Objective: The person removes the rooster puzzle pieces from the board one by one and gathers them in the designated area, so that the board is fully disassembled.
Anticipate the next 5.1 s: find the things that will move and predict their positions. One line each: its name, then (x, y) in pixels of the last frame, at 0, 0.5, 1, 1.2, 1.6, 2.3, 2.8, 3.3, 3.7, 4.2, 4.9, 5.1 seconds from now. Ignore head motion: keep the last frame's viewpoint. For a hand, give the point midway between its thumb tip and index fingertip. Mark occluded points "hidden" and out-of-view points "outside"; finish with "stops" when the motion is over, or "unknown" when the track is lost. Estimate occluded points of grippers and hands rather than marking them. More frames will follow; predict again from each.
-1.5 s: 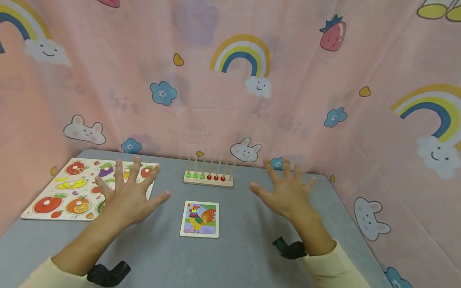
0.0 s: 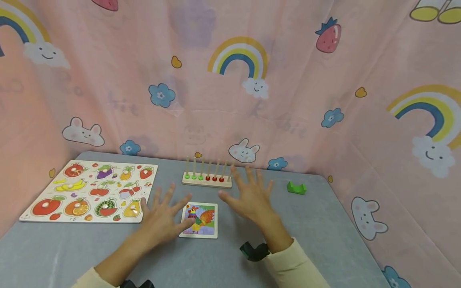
left hand: (200, 206) (205, 214) (206, 220) (206, 223) (205, 225) stops
right hand: (232, 178) (226, 182) (219, 185) (215, 186) (208, 189) (200, 197) (196, 207) stops

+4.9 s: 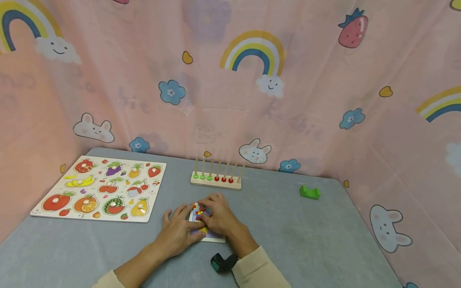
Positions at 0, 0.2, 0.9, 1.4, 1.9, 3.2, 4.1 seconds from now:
rooster head puzzle piece: (199, 210) (199, 210) (211, 199) (230, 193) (251, 190) (257, 201) (258, 201)
right hand: (206, 208) (205, 209) (218, 198) (238, 191) (258, 188) (264, 197) (271, 191)

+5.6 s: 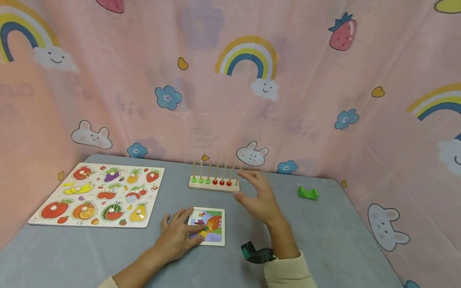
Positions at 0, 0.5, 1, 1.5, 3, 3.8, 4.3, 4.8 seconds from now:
right hand: (242, 183) (229, 186) (220, 194) (213, 201) (212, 213) stops

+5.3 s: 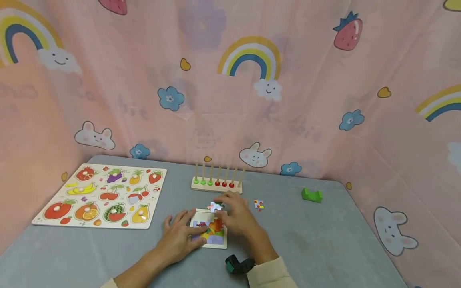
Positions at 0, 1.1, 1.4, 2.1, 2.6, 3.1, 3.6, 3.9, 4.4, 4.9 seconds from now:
pale blue puzzle piece: (215, 206) (251, 195) (258, 194) (274, 194) (280, 196) (278, 202) (275, 207) stops
right hand: (221, 205) (256, 194) (264, 194) (281, 193) (287, 195) (284, 201) (282, 204) (282, 204) (284, 198) (278, 194)

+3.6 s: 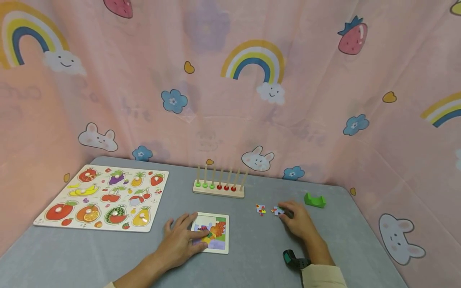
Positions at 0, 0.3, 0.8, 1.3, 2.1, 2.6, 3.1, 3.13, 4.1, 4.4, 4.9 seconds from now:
right hand: (285, 208) (285, 208) (287, 202) (281, 199) (266, 197) (251, 198) (240, 200) (239, 200) (228, 210) (227, 214) (225, 219)

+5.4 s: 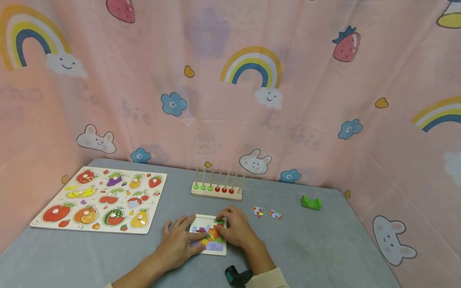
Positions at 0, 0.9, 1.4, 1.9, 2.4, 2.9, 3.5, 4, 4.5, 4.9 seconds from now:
orange and green tail puzzle piece: (219, 224) (220, 224) (220, 224) (219, 227) (222, 219) (228, 214) (245, 210) (259, 208) (274, 205) (286, 203)
right hand: (223, 223) (223, 224) (223, 222) (226, 223) (228, 216) (236, 212) (253, 207) (268, 205) (282, 203) (293, 201)

